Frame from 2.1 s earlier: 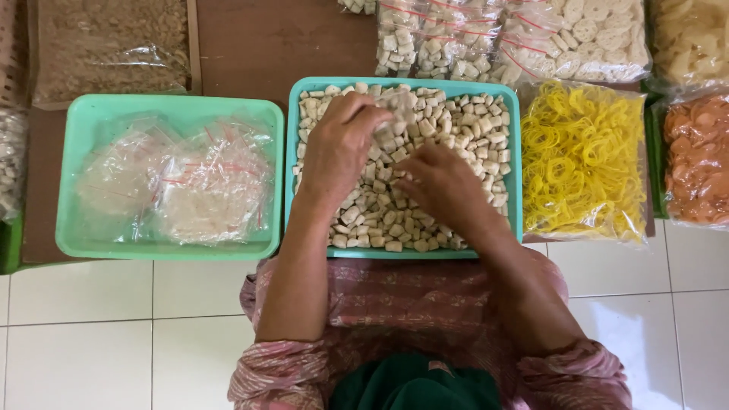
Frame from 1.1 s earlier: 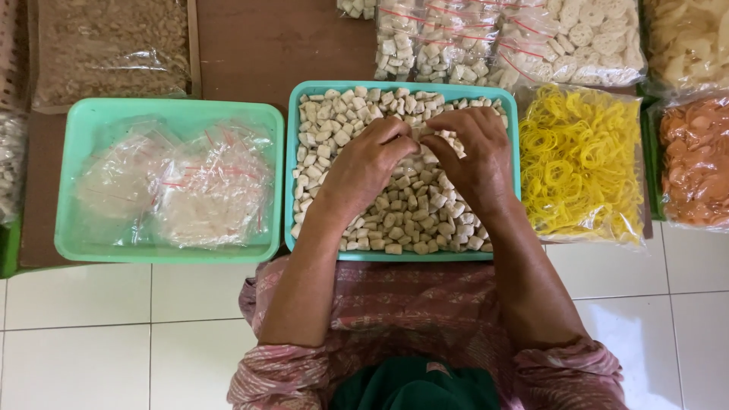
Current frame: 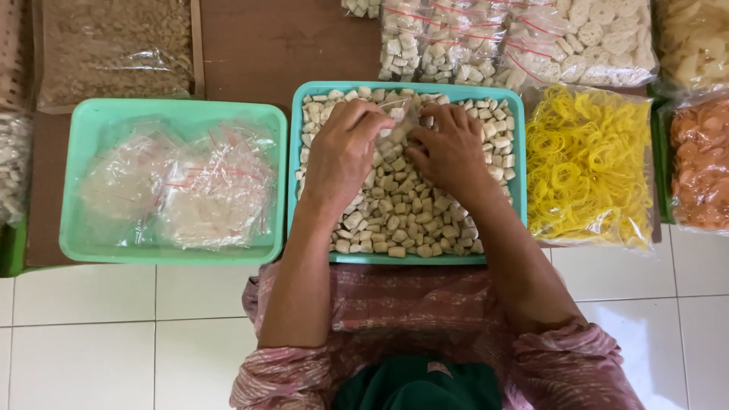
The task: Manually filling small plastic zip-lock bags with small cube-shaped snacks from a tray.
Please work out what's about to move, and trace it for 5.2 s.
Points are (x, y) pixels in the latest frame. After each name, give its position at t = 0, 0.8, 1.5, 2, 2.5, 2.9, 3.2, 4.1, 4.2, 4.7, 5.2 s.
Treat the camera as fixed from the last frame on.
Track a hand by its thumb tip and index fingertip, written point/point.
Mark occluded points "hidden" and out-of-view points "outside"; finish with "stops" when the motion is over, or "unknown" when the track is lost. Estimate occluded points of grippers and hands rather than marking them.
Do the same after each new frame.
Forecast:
small zip-lock bag of cube snacks: (394, 121) (395, 124) (399, 124) (406, 135) (395, 125) (397, 126) (407, 136) (392, 123) (392, 125) (400, 131) (414, 145)
left hand: (373, 121)/(386, 126) (372, 126)/(385, 130) (378, 128)/(386, 131) (398, 142)/(405, 144) (376, 130)/(390, 132) (376, 129)/(391, 133) (389, 137)/(402, 139) (370, 119)/(384, 125) (370, 121)/(383, 127) (378, 133)/(389, 135) (399, 149)/(407, 148)
right hand: (409, 151)/(418, 137) (415, 164)/(414, 150) (441, 130)/(435, 118) (418, 135)/(417, 132) (407, 151)/(410, 133) (410, 152)/(417, 148) (430, 127)/(434, 114) (374, 187)/(372, 175) (373, 189)/(372, 176) (442, 134)/(442, 125) (425, 138)/(419, 134)

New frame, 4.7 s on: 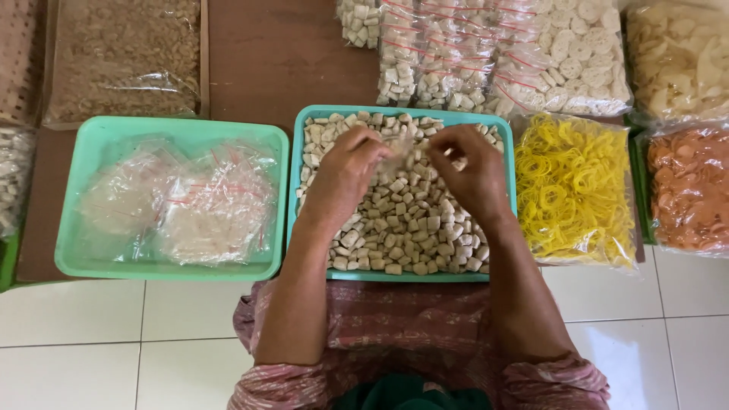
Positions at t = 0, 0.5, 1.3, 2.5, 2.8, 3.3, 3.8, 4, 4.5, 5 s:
small zip-lock bag of cube snacks: (395, 153) (409, 165) (408, 161) (410, 208) (415, 209) (421, 222) (411, 209) (411, 203) (417, 197) (402, 195)
left hand: (375, 154)/(385, 156) (395, 169)/(402, 168) (389, 164)/(393, 167) (407, 191)/(415, 194) (428, 234)/(422, 188) (416, 226)/(427, 209) (411, 209)/(418, 192) (409, 204)/(417, 184) (413, 204)/(420, 180) (416, 221)/(418, 193)
right hand: (435, 155)/(435, 147) (419, 159)/(413, 155) (433, 179)/(426, 168) (431, 208)/(426, 201) (445, 216)/(443, 213) (445, 222)/(435, 220) (431, 210)/(423, 201) (434, 199)/(426, 198) (440, 193)/(426, 193) (427, 202)/(412, 185)

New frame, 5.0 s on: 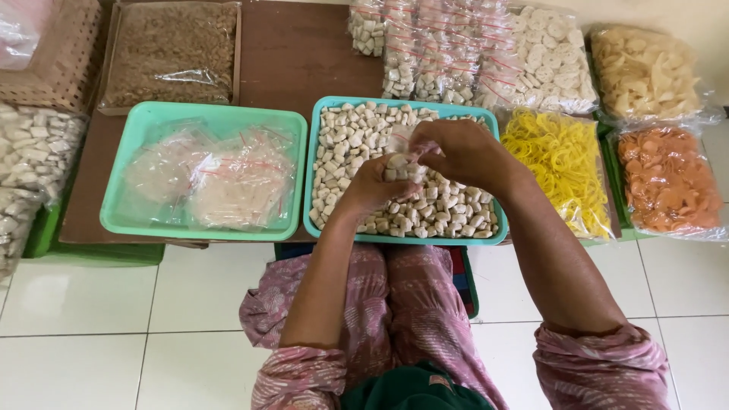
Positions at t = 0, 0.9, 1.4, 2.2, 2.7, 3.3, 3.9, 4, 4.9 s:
small zip-lock bag of cube snacks: (402, 162) (402, 159) (403, 161) (396, 159) (411, 174) (405, 159) (400, 158) (399, 157) (416, 169)
left hand: (413, 188)/(414, 167) (409, 173)/(410, 166) (411, 168)/(414, 158) (406, 166)/(406, 148) (417, 188)/(419, 170) (410, 178)/(410, 171) (404, 178)/(404, 159) (403, 179)/(403, 159) (413, 188)/(413, 171)
right hand: (423, 159)/(411, 147) (419, 152)/(415, 142) (418, 139)/(414, 133) (435, 179)/(433, 171) (428, 153)/(424, 144) (455, 138)/(436, 124) (441, 185)/(448, 170) (441, 183)/(451, 170) (433, 148)/(422, 141)

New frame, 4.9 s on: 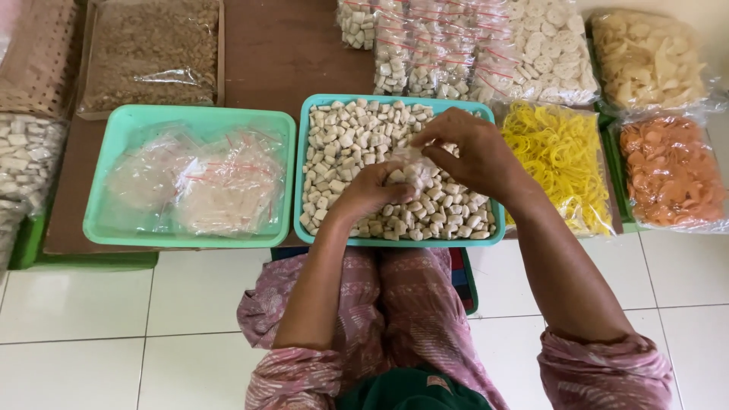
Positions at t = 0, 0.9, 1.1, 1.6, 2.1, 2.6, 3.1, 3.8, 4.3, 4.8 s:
small zip-lock bag of cube snacks: (410, 171) (409, 165) (400, 162) (400, 165) (407, 165) (407, 167) (405, 166) (399, 155) (408, 159) (408, 168)
left hand: (408, 190)/(408, 171) (407, 190)/(410, 176) (403, 181)/(402, 169) (403, 182)/(400, 168) (406, 188)/(406, 174) (404, 188)/(408, 175) (404, 185)/(409, 175) (397, 176)/(399, 160) (406, 182)/(409, 165) (404, 185)/(409, 173)
right hand: (427, 149)/(415, 143) (442, 150)/(421, 130) (469, 157)/(461, 152) (452, 181)/(459, 169) (443, 141)/(440, 125) (423, 146)/(420, 144) (431, 154)/(413, 142) (468, 189)/(460, 176) (445, 141)/(434, 121) (430, 146)/(421, 143)

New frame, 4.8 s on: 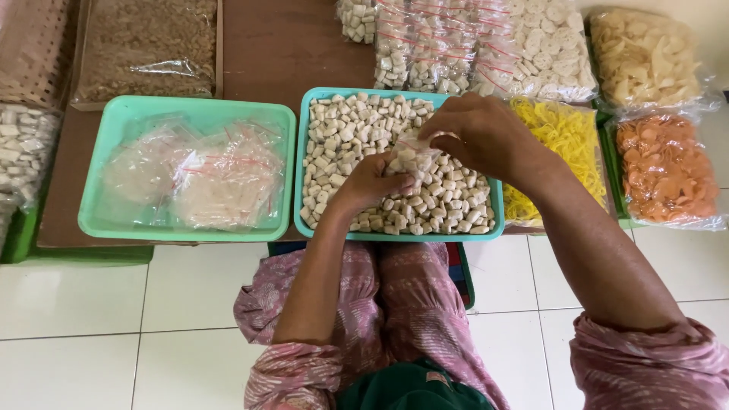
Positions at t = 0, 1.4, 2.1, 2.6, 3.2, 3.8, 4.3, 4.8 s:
small zip-lock bag of cube snacks: (411, 162) (417, 153) (415, 159) (416, 160) (417, 157) (416, 162) (415, 172) (430, 140)
left hand: (407, 179)/(411, 167) (410, 179)/(414, 161) (414, 180)/(419, 170) (415, 181)/(419, 168) (420, 183)/(417, 171) (414, 196)/(412, 160) (409, 204)/(398, 168) (401, 197)/(405, 158)
right hand: (435, 139)/(426, 137) (450, 131)/(444, 113) (436, 145)/(426, 131) (426, 148)/(422, 141) (433, 138)/(428, 130) (423, 139)/(420, 133) (431, 149)/(423, 147) (453, 124)/(448, 123)

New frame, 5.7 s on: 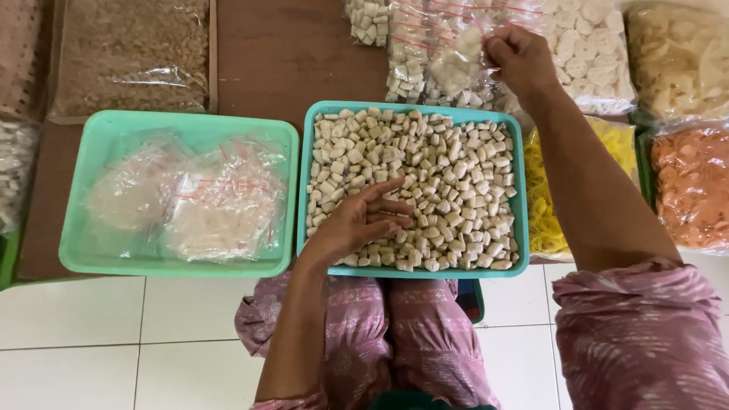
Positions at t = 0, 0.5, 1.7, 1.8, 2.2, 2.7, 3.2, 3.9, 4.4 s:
small zip-lock bag of cube snacks: (461, 59) (418, 69) hidden hidden hidden hidden hidden hidden hidden
empty clear zip-lock bag: hidden hidden hidden hidden hidden hidden (321, 172) (421, 152) (424, 176)
left hand: (396, 231)/(401, 179) (392, 232)/(400, 181) (266, 209)/(230, 175) (279, 215)/(235, 185) (286, 225)/(249, 202) (272, 217)/(253, 195) (316, 191)/(331, 167) (420, 170)/(429, 159) (428, 175)/(402, 134)
right hand: (488, 41)/(483, 49) (440, 55)/(435, 60) (441, 197)/(437, 168) (439, 196)/(437, 168) (437, 209)/(434, 179) (432, 224)/(431, 192) (443, 215)/(434, 196) (492, 151)/(462, 135) (446, 184)/(450, 153)

